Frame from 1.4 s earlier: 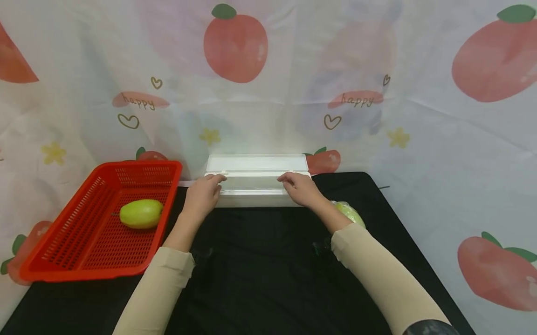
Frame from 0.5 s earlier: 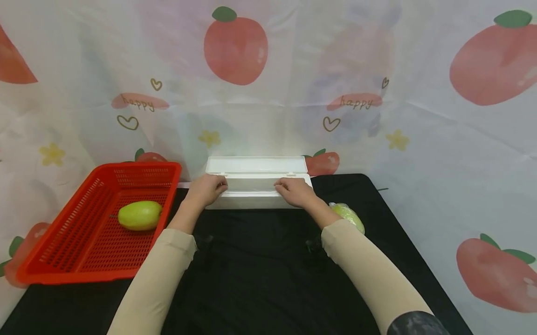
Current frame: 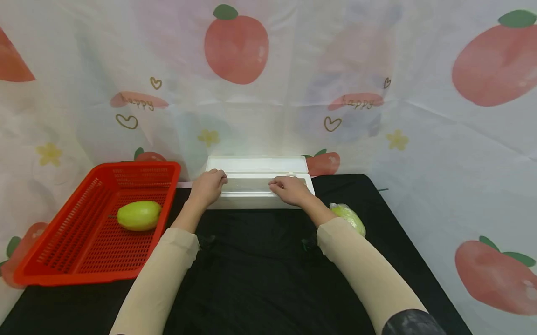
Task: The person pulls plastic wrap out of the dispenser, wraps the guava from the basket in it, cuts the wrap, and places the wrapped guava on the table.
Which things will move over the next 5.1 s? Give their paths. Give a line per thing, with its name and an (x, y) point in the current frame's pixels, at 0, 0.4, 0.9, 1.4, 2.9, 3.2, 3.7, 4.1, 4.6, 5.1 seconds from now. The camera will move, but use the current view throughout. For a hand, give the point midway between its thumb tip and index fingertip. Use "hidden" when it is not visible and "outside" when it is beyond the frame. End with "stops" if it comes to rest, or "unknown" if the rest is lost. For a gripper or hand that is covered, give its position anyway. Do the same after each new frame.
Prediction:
clear plastic wrap sheet: hidden hidden hidden hidden (257, 184) (259, 179) (258, 175) (258, 171) (258, 168) (258, 165)
left hand: (236, 181) (236, 178) (238, 181) (234, 184) (227, 177) (227, 173) (224, 167) (222, 160) (219, 153) (218, 149)
right hand: (278, 185) (263, 181) (281, 189) (284, 185) (307, 178) (312, 172) (313, 163) (314, 156) (317, 149) (320, 144)

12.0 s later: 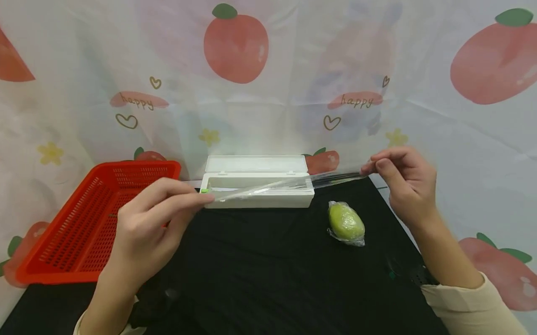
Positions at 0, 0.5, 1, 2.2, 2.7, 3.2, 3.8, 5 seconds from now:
clear plastic wrap sheet: (277, 188) (262, 226) (259, 250) (259, 259) (256, 256) (254, 251) stops
left hand: (218, 202) (200, 278) (213, 306) (229, 326) (222, 288) (171, 241) (142, 224) (146, 220)
right hand: (383, 161) (368, 234) (349, 286) (312, 307) (300, 282) (247, 250) (182, 236) (152, 221)

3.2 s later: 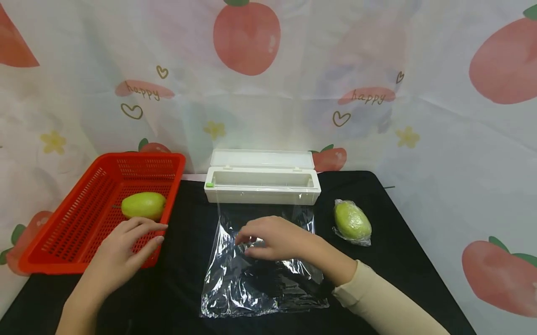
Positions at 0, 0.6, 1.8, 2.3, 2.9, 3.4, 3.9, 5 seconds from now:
green guava: (143, 207) (143, 207) (142, 207) (144, 209) (148, 212) (137, 213) (138, 204) (214, 225)
left hand: (175, 236) (145, 217) (149, 213) (149, 215) (155, 209) (149, 204) (148, 198) (220, 219)
right hand: (252, 247) (186, 231) (156, 214) (154, 217) (157, 216) (154, 213) (156, 214) (228, 231)

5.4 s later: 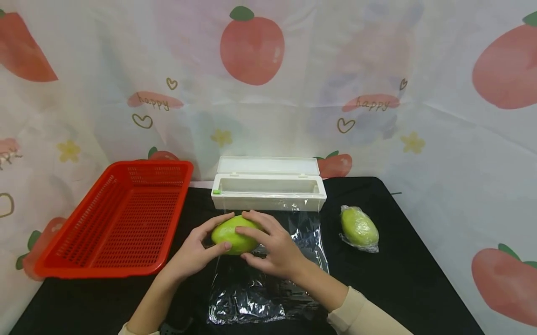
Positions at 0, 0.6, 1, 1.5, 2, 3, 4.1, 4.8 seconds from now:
green guava: (236, 234) (269, 241) (276, 248) (274, 255) (275, 258) (275, 247) stops
clear plastic wrap sheet: (268, 279) (268, 279) (268, 279) (268, 279) (268, 279) (268, 279) (276, 245) (276, 238)
left hand: (243, 229) (272, 236) (276, 242) (275, 247) (275, 248) (254, 297) (246, 266) (253, 234)
right hand: (249, 242) (280, 246) (285, 252) (285, 256) (287, 257) (300, 258) (323, 265) (312, 231)

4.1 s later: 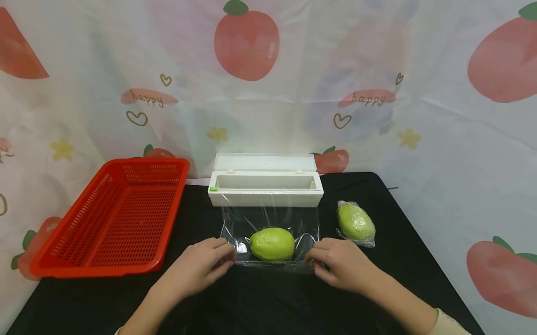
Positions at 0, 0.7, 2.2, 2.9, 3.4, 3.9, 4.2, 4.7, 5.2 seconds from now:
green guava: (272, 244) (272, 244) (273, 234) (273, 232) (272, 226) (273, 224) (273, 222) (273, 216) (273, 215)
clear plastic wrap sheet: (272, 242) (272, 234) (271, 229) (271, 226) (270, 224) (270, 221) (271, 219) (271, 214) (272, 213)
left hand: (243, 263) (250, 231) (286, 233) (281, 232) (284, 239) (284, 231) (285, 228) (284, 220) (283, 213)
right hand: (320, 261) (309, 227) (300, 228) (286, 231) (286, 225) (287, 221) (290, 219) (293, 218) (286, 215)

